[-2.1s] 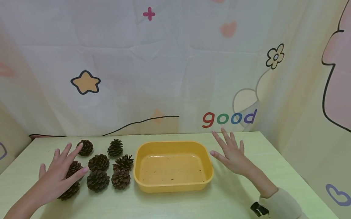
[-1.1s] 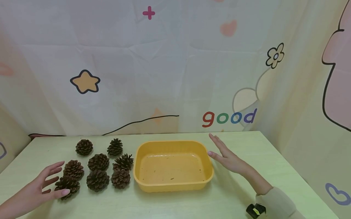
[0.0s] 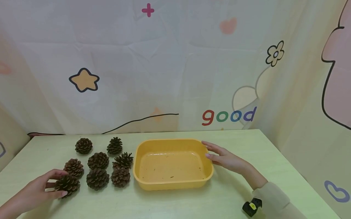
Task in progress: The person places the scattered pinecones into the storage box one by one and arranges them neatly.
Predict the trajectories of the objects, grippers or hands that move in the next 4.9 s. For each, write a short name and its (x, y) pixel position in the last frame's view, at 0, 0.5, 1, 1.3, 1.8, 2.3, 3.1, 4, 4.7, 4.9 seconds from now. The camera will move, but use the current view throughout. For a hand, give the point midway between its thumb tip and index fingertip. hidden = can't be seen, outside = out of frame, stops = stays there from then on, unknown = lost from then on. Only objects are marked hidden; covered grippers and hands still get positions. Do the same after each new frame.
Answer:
dark brown pinecone: (68, 185) (69, 187) (68, 189) (66, 191) (68, 188) (86, 180) (123, 165) (154, 162) (176, 167) (182, 168)
left hand: (78, 176) (79, 178) (79, 176) (78, 178) (80, 176) (95, 167) (130, 158) (159, 155) (181, 160) (186, 161)

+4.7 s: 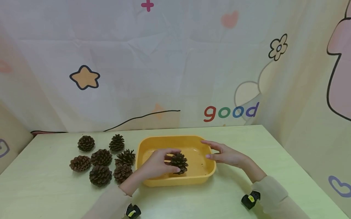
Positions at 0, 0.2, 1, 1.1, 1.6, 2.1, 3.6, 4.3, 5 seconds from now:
dark brown pinecone: (178, 164) (184, 165) (197, 167) (198, 167) stops
left hand: (183, 157) (188, 158) (201, 162) (202, 163) (204, 164) (204, 164) (171, 151) (139, 148) (109, 146)

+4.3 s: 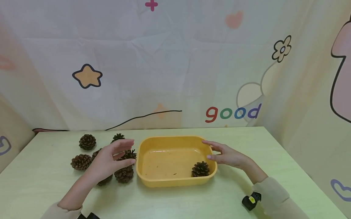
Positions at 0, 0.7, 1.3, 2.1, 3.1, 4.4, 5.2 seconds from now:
reddish brown pinecone: (81, 162) (81, 162) (81, 162) (82, 162) (78, 160) (104, 153) (138, 154)
left hand: (141, 148) (110, 145) (95, 146) (93, 155) (90, 154) (114, 147) (145, 150)

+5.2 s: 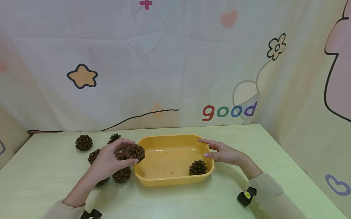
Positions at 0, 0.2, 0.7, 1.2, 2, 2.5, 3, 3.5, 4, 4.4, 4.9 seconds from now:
reddish brown pinecone: (134, 154) (142, 155) (158, 159) (168, 161) (176, 166) (180, 168) (183, 168) stops
left hand: (141, 149) (149, 151) (163, 154) (173, 155) (181, 160) (185, 163) (188, 163) (188, 164) (188, 163) (184, 159) (173, 155)

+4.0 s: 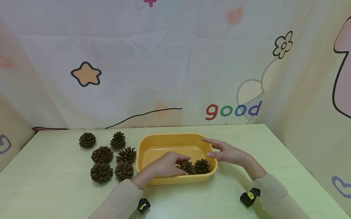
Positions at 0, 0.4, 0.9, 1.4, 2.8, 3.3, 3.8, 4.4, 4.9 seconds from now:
left hand: (191, 162) (187, 158) (176, 154) (160, 148) (113, 133) (101, 129) (98, 128) (98, 133) (99, 135)

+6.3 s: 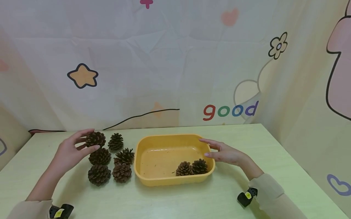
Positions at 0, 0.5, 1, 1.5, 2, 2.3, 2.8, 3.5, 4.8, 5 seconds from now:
round dark brown pinecone: (95, 141) (111, 144) (130, 149) (147, 155) (158, 161) (164, 164) (166, 168) (169, 169) stops
left hand: (104, 135) (120, 139) (136, 145) (153, 150) (164, 155) (168, 158) (172, 163) (174, 164) (163, 160) (157, 160)

